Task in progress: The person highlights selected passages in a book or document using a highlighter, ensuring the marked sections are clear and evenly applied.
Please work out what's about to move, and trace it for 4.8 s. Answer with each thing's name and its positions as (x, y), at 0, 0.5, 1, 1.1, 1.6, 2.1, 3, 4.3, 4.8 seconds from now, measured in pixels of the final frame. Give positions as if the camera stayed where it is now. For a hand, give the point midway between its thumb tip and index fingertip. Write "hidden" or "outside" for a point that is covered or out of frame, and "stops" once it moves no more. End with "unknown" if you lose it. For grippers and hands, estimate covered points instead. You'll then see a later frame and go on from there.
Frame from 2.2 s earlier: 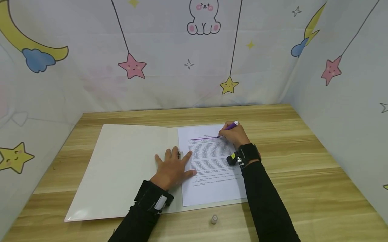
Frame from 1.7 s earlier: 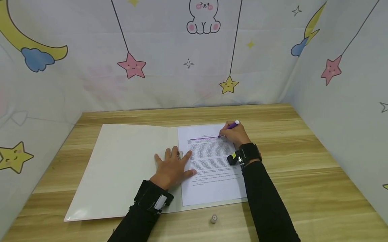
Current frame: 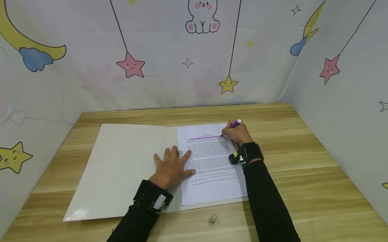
purple highlighter: (232, 126) (234, 126) (235, 126) (235, 126) (237, 126) (240, 122) (200, 131) stops
right hand: (221, 132) (222, 132) (223, 132) (223, 132) (225, 132) (223, 124) (188, 135) stops

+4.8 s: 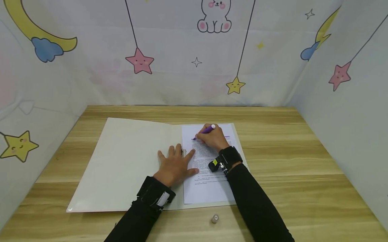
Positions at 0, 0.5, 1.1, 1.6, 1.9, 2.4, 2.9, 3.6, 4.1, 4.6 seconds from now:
purple highlighter: (206, 132) (206, 132) (207, 131) (208, 131) (208, 131) (210, 131) (211, 130) stops
right hand: (194, 135) (196, 135) (196, 135) (197, 135) (198, 135) (199, 135) (200, 135) stops

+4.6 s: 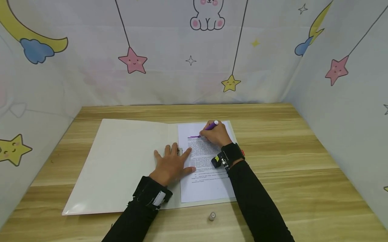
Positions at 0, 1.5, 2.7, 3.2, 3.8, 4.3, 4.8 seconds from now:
purple highlighter: (210, 128) (214, 127) (217, 127) (218, 127) stops
right hand: (199, 133) (204, 133) (207, 133) (207, 133) (209, 133) stops

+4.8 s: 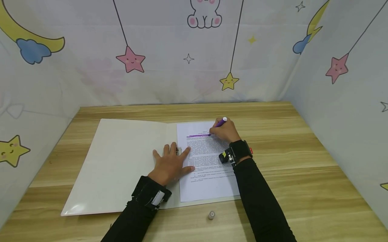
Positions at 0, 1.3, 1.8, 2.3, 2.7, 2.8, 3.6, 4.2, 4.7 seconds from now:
purple highlighter: (219, 125) (222, 125) (222, 124) (223, 124) (225, 124) (225, 124) (227, 124) (229, 124) (230, 124)
right hand: (209, 131) (211, 131) (212, 130) (213, 131) (215, 130) (215, 130) (217, 130) stops

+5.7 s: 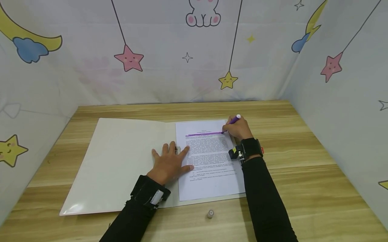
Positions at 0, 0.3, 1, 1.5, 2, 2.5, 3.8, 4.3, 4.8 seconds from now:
purple highlighter: (232, 122) (234, 122) (235, 122) (218, 118) (199, 128) (198, 129) (200, 128) stops
right hand: (222, 129) (223, 129) (224, 128) (205, 122) (187, 130) (187, 132) (189, 133) stops

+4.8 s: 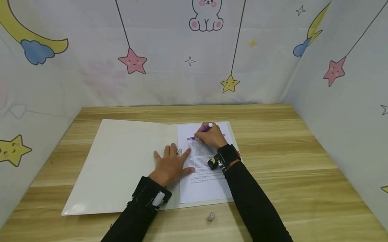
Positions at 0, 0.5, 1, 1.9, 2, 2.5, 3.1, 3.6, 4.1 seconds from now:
purple highlighter: (204, 130) (205, 130) (208, 129) (212, 128) (213, 128) (216, 128) (218, 127) (220, 127) (222, 127)
right hand: (193, 135) (195, 134) (199, 135) (202, 133) (203, 133) (206, 133) (208, 133) (210, 133) (212, 132)

